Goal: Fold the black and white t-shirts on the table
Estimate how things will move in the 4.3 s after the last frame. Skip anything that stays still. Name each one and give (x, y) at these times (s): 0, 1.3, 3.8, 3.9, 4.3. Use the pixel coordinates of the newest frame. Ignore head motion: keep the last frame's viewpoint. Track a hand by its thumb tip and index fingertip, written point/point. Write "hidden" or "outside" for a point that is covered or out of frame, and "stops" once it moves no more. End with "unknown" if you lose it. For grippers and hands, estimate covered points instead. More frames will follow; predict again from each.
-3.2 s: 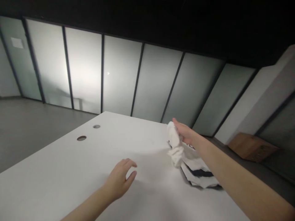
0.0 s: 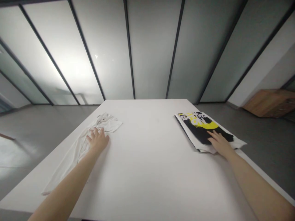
white t-shirt: (81, 147) (68, 178) stops
black t-shirt with yellow print: (203, 127) (157, 134) (108, 125) (103, 133) (109, 140)
left hand: (107, 137)/(103, 130) (104, 128)/(104, 130) (109, 129)/(105, 126) (110, 135)/(104, 132) (105, 139)/(103, 135)

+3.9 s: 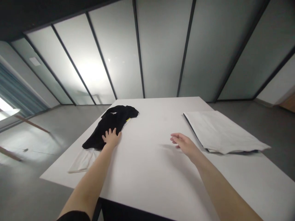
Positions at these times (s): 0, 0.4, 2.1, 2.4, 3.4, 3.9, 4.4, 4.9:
black t-shirt with yellow print: (108, 124) (97, 133) stops
white long-sleeved shirt: (220, 131) (220, 131) (174, 162) (158, 145) (148, 147) (100, 152) (114, 137) (119, 133)
left hand: (119, 131)/(115, 128) (115, 134)/(113, 131) (132, 130)/(136, 132) (119, 137)/(125, 129) (109, 123)/(119, 119) (56, 140)/(72, 124) unknown
right hand: (172, 138)/(170, 137) (206, 141)/(211, 136) (178, 152)/(177, 151) (191, 127)/(181, 130) (161, 148)/(161, 138) (155, 165)/(149, 155) (152, 169)/(145, 165) (163, 152)/(158, 147)

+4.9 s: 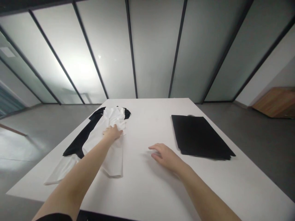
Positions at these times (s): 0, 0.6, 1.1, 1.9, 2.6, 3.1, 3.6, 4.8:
white long-sleeved shirt: (107, 136) (107, 133) (103, 134) (94, 172) stops
black long-sleeved shirt: (200, 136) (200, 136) (184, 139) (164, 142) (150, 138) (106, 147) hidden (99, 138)
plain black t-shirt: hidden hidden hidden (198, 145) (198, 145) (198, 145) (161, 135) (158, 158)
left hand: (120, 130)/(115, 127) (113, 127)/(109, 124) (114, 146)/(109, 149) (130, 137)/(134, 139) (115, 133)/(121, 129) unknown
right hand: (154, 155)/(149, 149) (187, 143)/(187, 139) unknown

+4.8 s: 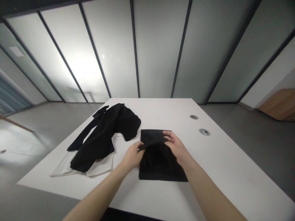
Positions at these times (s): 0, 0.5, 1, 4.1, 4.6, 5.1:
plain black t-shirt: (159, 155) (152, 152) (153, 155) hidden (114, 119) (97, 118)
left hand: (143, 150)/(145, 151) (135, 135)/(136, 136) unknown
right hand: (162, 141)/(162, 134) (159, 155)/(157, 153) (169, 131)/(160, 135) (163, 137)/(161, 137) (155, 145)/(153, 147) (155, 145)/(153, 147)

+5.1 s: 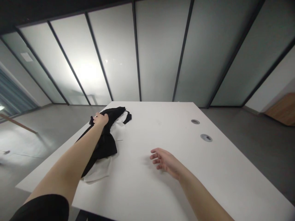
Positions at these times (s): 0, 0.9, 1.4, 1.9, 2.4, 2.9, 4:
plain black t-shirt: (98, 122) (101, 123) (94, 124) (95, 123) (114, 123) (110, 124) (109, 124)
left hand: (110, 114)/(103, 113) (121, 132)/(115, 125) (96, 122)/(94, 124) (97, 122)/(94, 123) (129, 133)/(125, 130) (124, 131)/(120, 127) (148, 141)/(146, 132)
right hand: (154, 151)/(152, 153) (153, 151)/(153, 154) (153, 151)/(153, 153) (153, 151)/(153, 153) (164, 141)/(164, 143) (166, 141)/(166, 143) (158, 145)/(156, 137)

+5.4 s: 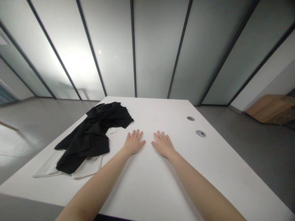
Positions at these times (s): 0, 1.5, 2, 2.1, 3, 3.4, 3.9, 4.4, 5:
plain black t-shirt: (105, 120) (105, 120) (105, 120) (105, 120) (107, 118) (110, 118) (112, 119) (111, 122) (112, 122)
right hand: (153, 142)/(154, 134) (153, 142)/(154, 134) (153, 142)/(153, 135) (153, 142)/(153, 135) (153, 140)/(149, 141) (153, 140)/(149, 141) (153, 141)/(150, 142) (155, 138)/(152, 139) (176, 128)/(172, 128)

